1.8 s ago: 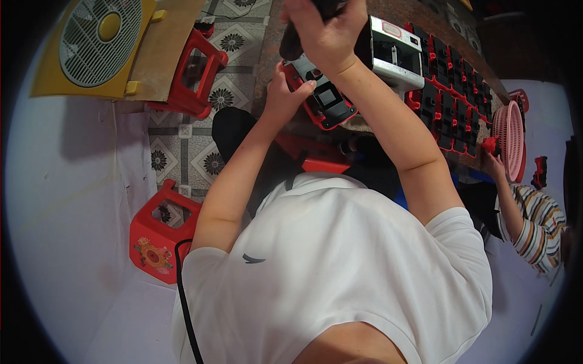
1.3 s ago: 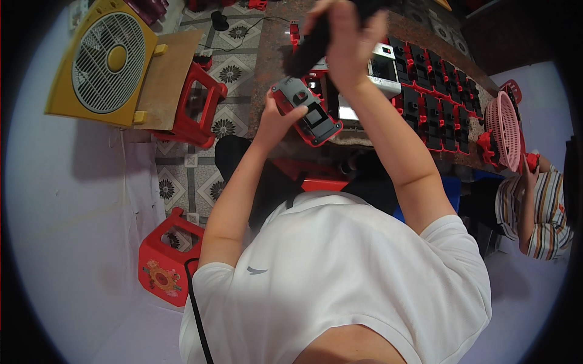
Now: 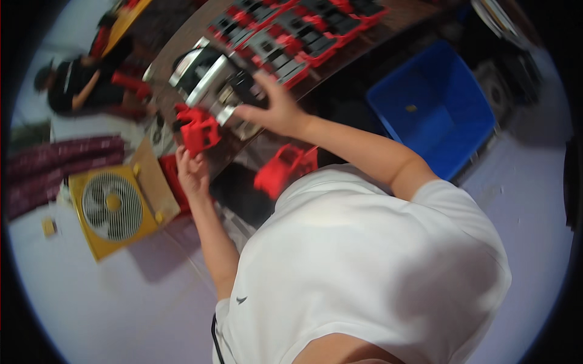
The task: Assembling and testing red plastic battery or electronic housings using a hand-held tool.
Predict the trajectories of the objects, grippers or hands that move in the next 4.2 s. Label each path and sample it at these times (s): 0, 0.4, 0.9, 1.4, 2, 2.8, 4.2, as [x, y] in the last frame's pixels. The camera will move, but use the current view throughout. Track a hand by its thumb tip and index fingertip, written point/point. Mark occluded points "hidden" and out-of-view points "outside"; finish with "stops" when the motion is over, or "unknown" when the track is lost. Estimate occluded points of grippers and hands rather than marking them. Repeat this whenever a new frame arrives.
black electric screwdriver: [248, 91] [307, 81] [336, 89] [424, 104] [415, 61] [415, 34] [202, 68]
red and black plastic housing: [282, 170] [281, 150] hidden hidden hidden hidden hidden
red and black plastic housing: [198, 129] [211, 149] [259, 170] [353, 120] [411, 145] stops
red and black plastic housing: [284, 66] [284, 66] [284, 66] [284, 66] [267, 48] [282, 77] [193, 136]
red and black plastic housing: [312, 41] [312, 41] [312, 41] [312, 41] [312, 41] [324, 57] [164, 119]
left hand: [185, 152]/[182, 144] [200, 174]/[204, 170] [225, 191]/[229, 177] [343, 121]/[343, 110] [315, 75]/[309, 52] [331, 97]/[321, 72] [197, 134]/[171, 131]
right hand: [239, 110]/[243, 82] [290, 95]/[295, 82] [320, 98]/[323, 84] [394, 137]/[415, 85] [390, 67]/[402, 48] [383, 43]/[399, 21] [190, 90]/[187, 59]

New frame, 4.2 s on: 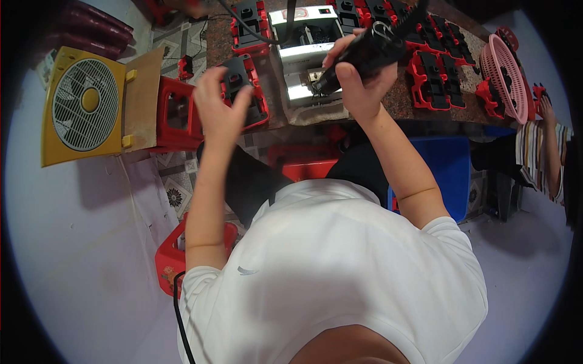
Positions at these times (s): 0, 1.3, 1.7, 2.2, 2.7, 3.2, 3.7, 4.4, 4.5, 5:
black electric screwdriver: [363, 56] [281, 57] [344, 57] [292, 77] [243, 80] [349, 57] [290, 47] [216, 48] [214, 51] [331, 31]
red and black plastic housing: [242, 89] [253, 96] [255, 98] [251, 98] [247, 93] [258, 97] stops
left hand: [251, 91]/[226, 68] [252, 87]/[227, 76] [252, 88]/[228, 77] [253, 87]/[228, 77] [254, 89]/[227, 79] [256, 86]/[233, 76] [256, 90]/[235, 78] [263, 91]/[240, 80] [264, 91]/[241, 79] [259, 90]/[240, 79]
right hand: [330, 61]/[351, 31] [260, 59]/[264, 34] [339, 49]/[345, 20] [281, 66]/[280, 21] [219, 106]/[218, 67] [347, 56]/[350, 23] outside [192, 9]/outside [189, 15]/outside [313, 25]/[322, 9]

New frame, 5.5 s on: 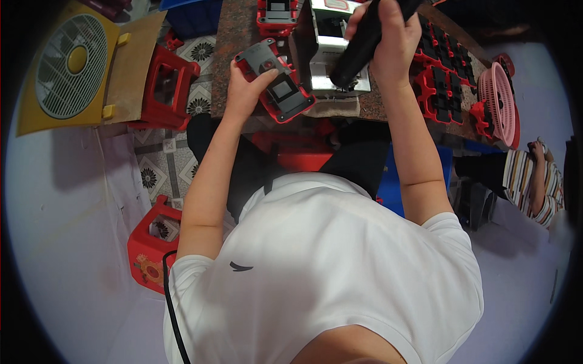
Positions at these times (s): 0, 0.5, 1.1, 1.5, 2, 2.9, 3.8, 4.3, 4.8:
black electric screwdriver: [369, 36] [237, 24] [225, 12] [429, 70] [428, 79] [401, 50] [338, 41] [394, 59] [374, 61]
red and black plastic housing: [274, 81] [279, 81] [275, 80] [273, 20] stops
red and black plastic housing: [278, 15] [278, 15] [278, 15] [278, 15] [244, 1] [230, 75] [259, 72] [262, 69] [263, 69]
left hand: [274, 71]/[253, 56] [281, 71]/[257, 54] [279, 70]/[258, 52] [269, 15]/[232, 6] outside [215, 73]/[219, 66] [255, 67]/[243, 57] [255, 65]/[247, 57] [258, 64]/[247, 59]
right hand: outside outside outside [447, 77]/[440, 38] [422, 80]/[430, 50] [383, 39]/[399, 23] [314, 42]/[337, 16] [402, 39]/[399, 16] [399, 35]/[377, 11]

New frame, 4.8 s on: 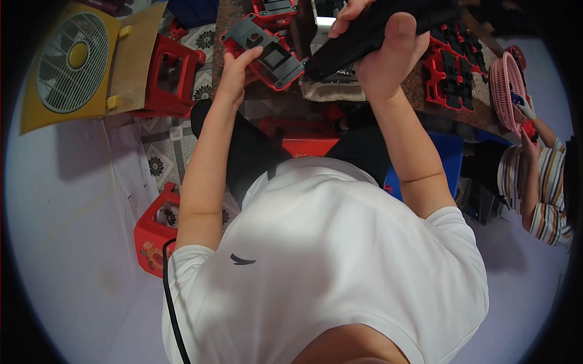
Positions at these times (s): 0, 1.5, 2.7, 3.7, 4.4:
black electric screwdriver: [373, 32] [373, 27] outside outside outside
red and black plastic housing: [263, 52] [263, 59] [266, 61] [268, 64] [270, 64]
left hand: [258, 47]/[247, 43] [255, 53]/[248, 45] [261, 57]/[254, 44] [262, 55]/[255, 42] [266, 56]/[253, 45]
right hand: [398, 2]/outside outside outside outside outside

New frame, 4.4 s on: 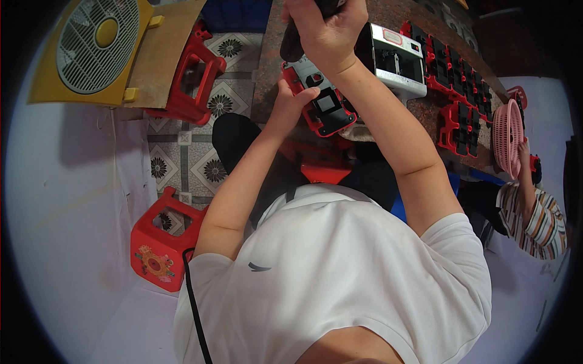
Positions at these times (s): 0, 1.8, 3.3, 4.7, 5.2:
black electric screwdriver: [305, 23] hidden [428, 139] [452, 122] [442, 105]
red and black plastic housing: [319, 97] [458, 231] hidden hidden hidden
red and black plastic housing: [457, 128] [457, 128] [502, 87] [284, 82] [299, 91]
red and black plastic housing: [473, 132] [473, 132] [523, 119] [330, 38] [330, 38]
left hand: [317, 88]/[300, 72] [465, 231]/[470, 208] [508, 145]/[538, 142] [286, 59]/[258, 39] [298, 77]/[285, 61]
right hand: outside [367, 147]/[368, 129] [419, 147]/[419, 137] [441, 124]/[451, 96] [421, 96]/[438, 88]

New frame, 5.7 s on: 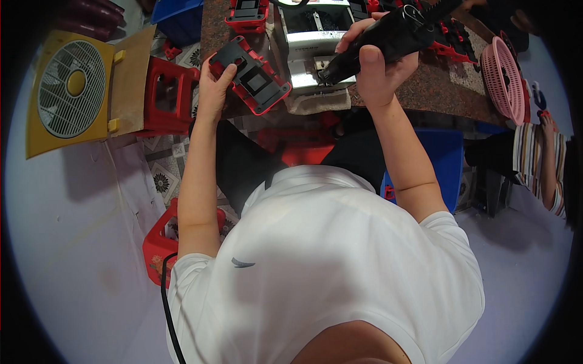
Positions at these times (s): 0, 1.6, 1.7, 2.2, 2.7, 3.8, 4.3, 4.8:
black electric screwdriver: [378, 44] [274, 31] [278, 30] [354, 37] [302, 46] [353, 27] [282, 1] [211, 1]
right hand: [359, 47]/[371, 13] [247, 33]/[262, 6] [247, 27]/[263, 0] [329, 42]/[345, 8] [299, 22]/outside [333, 27]/outside outside outside

